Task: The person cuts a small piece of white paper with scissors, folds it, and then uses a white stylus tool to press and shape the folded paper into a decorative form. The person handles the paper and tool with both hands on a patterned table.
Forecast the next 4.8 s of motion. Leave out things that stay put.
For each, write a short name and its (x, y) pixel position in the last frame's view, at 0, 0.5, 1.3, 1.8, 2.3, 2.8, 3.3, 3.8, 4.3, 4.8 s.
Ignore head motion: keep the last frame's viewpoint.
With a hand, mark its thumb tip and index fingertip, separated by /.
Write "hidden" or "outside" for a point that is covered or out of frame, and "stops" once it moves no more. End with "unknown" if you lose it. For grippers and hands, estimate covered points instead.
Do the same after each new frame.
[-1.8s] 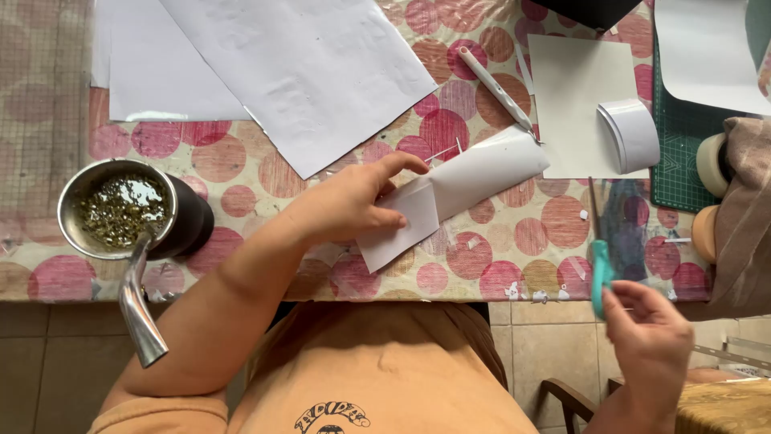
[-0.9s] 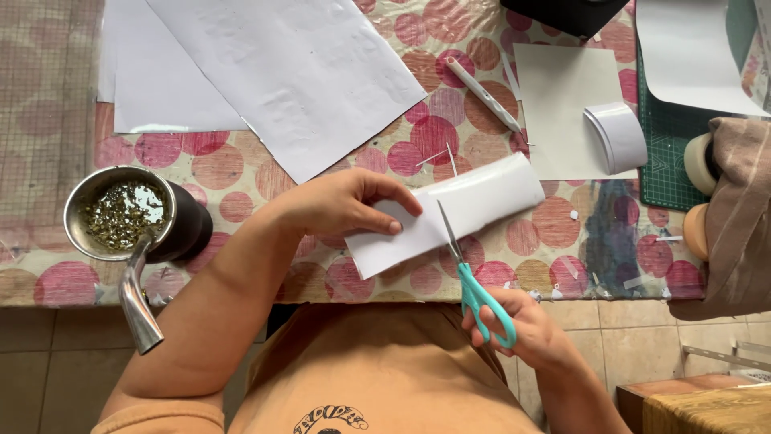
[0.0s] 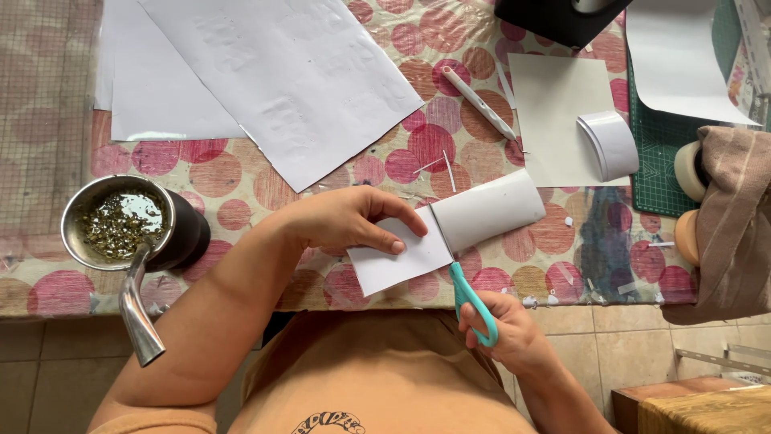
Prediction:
teal-handled scissors: (458, 275) (455, 275) (633, 232) stops
small white paper card: (400, 252) (394, 263) (398, 211) (407, 208) (424, 224) (432, 238) stops
long glossy white paper strip: (485, 210) (493, 216) (491, 217) (589, 181) stops
small glossy white backing paper: hidden hidden hidden hidden (422, 187) (391, 206) (395, 211) (393, 212) (386, 209) (376, 152)
left hand: (403, 249)/(424, 237) (400, 261)/(423, 250) (398, 210)/(411, 159) (410, 205)/(419, 185) (407, 185)/(411, 173) (402, 186)/(411, 166) (406, 195)/(423, 172) (407, 195)/(423, 170) (397, 163)/(401, 171) (344, 112)/(348, 114)
right hand: (465, 307)/(465, 328) (464, 310)/(466, 330) (505, 225)/(559, 178) (633, 179)/(666, 157) (450, 223)/(466, 182) (458, 232)/(462, 202) (420, 174)/(417, 155) (421, 174)/(422, 165) (416, 204)/(412, 209) (494, 272)/(486, 271)

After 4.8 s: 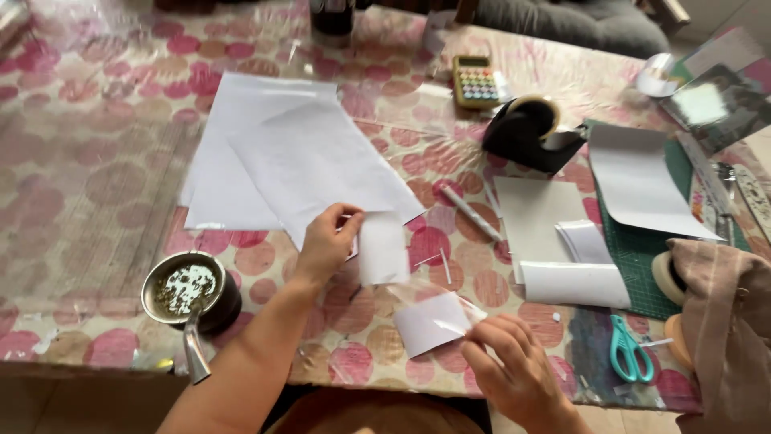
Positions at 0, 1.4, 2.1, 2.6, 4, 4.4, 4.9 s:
small white paper card: (431, 323) (432, 337) (432, 339) (431, 337) (432, 333) (443, 334) (466, 355)
small glossy white backing paper: (383, 247) (358, 204) stops
left hand: (360, 216)/(363, 218) (416, 388)/(422, 350) (416, 385)/(412, 350) (413, 385)/(408, 348) (424, 382)/(414, 351) (420, 356)/(416, 358) (446, 367)/(456, 353)
right hand: (472, 348)/(465, 346) (536, 344)/(552, 340) (466, 333)/(476, 329) (462, 332)/(470, 326) (471, 381)/(486, 339) (472, 344)/(464, 335) (514, 356)/(498, 346)

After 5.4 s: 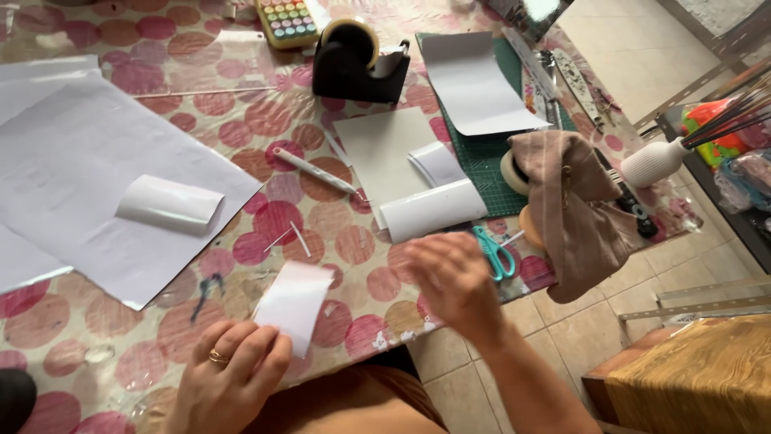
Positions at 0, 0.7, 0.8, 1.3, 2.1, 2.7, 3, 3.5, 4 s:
small white paper card: (293, 307) (290, 318) (294, 316) (295, 324) (301, 316) (302, 321) (301, 320) (299, 320) (294, 318)
long glossy white paper strip: (434, 210) (434, 210) (434, 210) (444, 210) (371, 245) (358, 235) stops
brown cloth: (572, 211) (572, 211) (572, 211) (572, 211) (572, 211) (572, 211) (568, 176) (719, 212) (572, 187)
left hand: (279, 349)/(286, 340) (288, 356)/(287, 335) (302, 357)/(292, 330) (306, 369)/(291, 335) (316, 363)/(297, 327) (312, 361)/(299, 326) (311, 355)/(298, 326) (311, 357)/(296, 326) (305, 354)/(291, 324)
right hand: (406, 267)/(406, 251) (430, 248)/(427, 230) (435, 239)/(430, 222) (478, 199)/(484, 184) (408, 233)/(416, 198) (420, 199)/(440, 158) (549, 191)/(584, 164) (747, 191)/(758, 180) (597, 166)/(602, 149)

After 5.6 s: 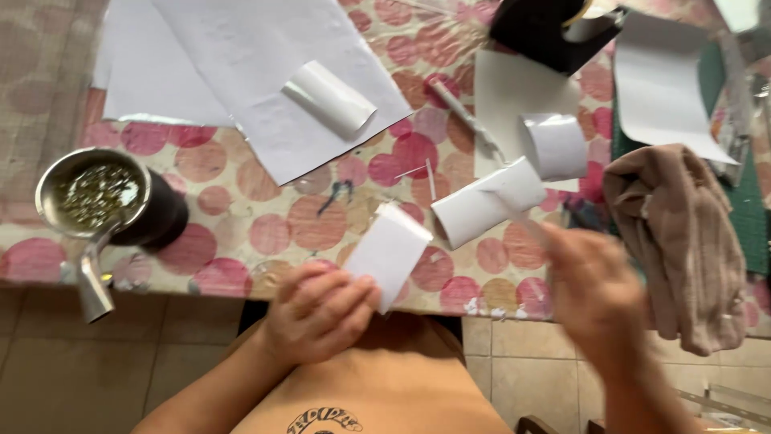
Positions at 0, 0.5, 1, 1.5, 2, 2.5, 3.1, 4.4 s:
clear plastic ruler: (530, 227) (448, 294) (442, 282) (441, 268) (438, 291) (439, 292) (422, 319) (434, 307)
left hand: (370, 299)/(372, 291) (366, 306)/(375, 295) (368, 303)/(374, 292) (366, 303)/(373, 292) (360, 305)/(371, 294) (354, 308)/(362, 303) (340, 314)/(346, 310) (348, 310)/(363, 296)
right hand: (562, 249)/(554, 227) (407, 273)/(393, 263) (408, 261)/(394, 246) (408, 253)/(397, 240) (407, 273)/(391, 265) (400, 294)/(388, 281) (389, 296)/(376, 294) (403, 284)/(395, 282)

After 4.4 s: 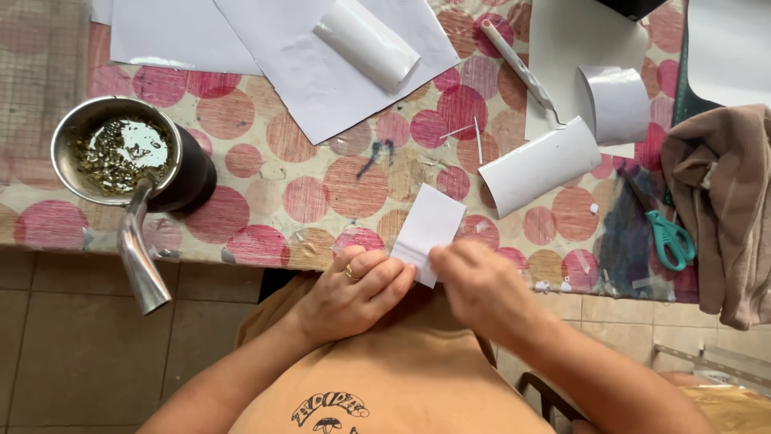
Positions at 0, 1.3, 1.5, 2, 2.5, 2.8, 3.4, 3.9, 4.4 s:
small white paper card: (428, 234) (437, 220) (439, 219) (439, 220) (438, 219) (438, 219) (438, 219) (439, 221) (441, 214)
clear plastic ruler: (482, 280) (503, 259) (483, 275) (475, 287) (477, 292) (487, 275) (582, 203) (596, 176) (603, 165)
left hand: (400, 285)/(414, 269) (414, 261)/(409, 251) (412, 264)/(406, 254) (386, 267)/(402, 254) (377, 264)/(384, 251) (361, 251)/(386, 237) (375, 251)/(388, 237) (395, 251)/(401, 236) (439, 255)/(429, 205)
right hand: (448, 255)/(439, 252) (462, 229)/(450, 222) (448, 247)/(437, 239) (437, 251)/(428, 242) (436, 259)/(428, 255) (449, 268)/(438, 262) (562, 200)/(552, 185) (554, 153)/(567, 122) (459, 207)/(453, 167)

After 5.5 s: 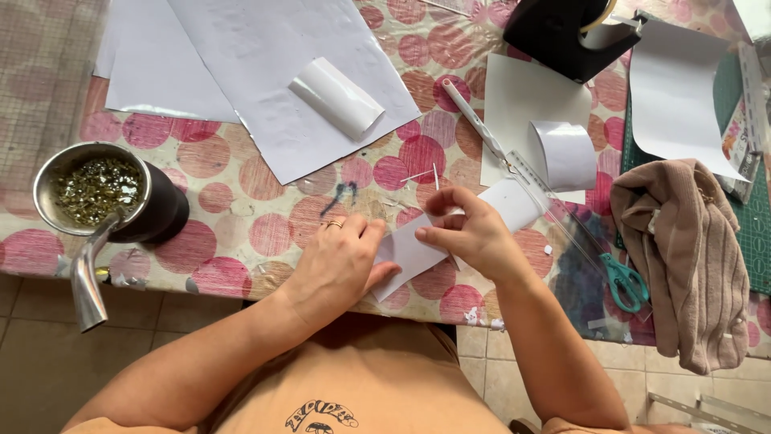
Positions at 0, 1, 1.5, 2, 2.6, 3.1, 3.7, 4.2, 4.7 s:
small white paper card: (407, 253) (427, 197) (433, 209) (423, 212) (422, 172) (441, 186) (429, 183) (420, 173) (414, 170)
left hand: (392, 269)/(378, 229) (431, 175)/(448, 160) (433, 187)/(449, 167) (430, 163)/(432, 177) (409, 134)/(414, 149) (435, 171)/(435, 178) (422, 156)/(421, 176) (415, 136)/(417, 157) (389, 113)/(394, 133)
right hand: (421, 237)/(428, 206) (457, 153)/(450, 149) (457, 162)/(457, 165) (446, 184)/(441, 186) (456, 181)/(445, 184) (458, 193)/(453, 201) (459, 183)/(442, 184) (451, 192)/(439, 195) (455, 208)/(441, 214)

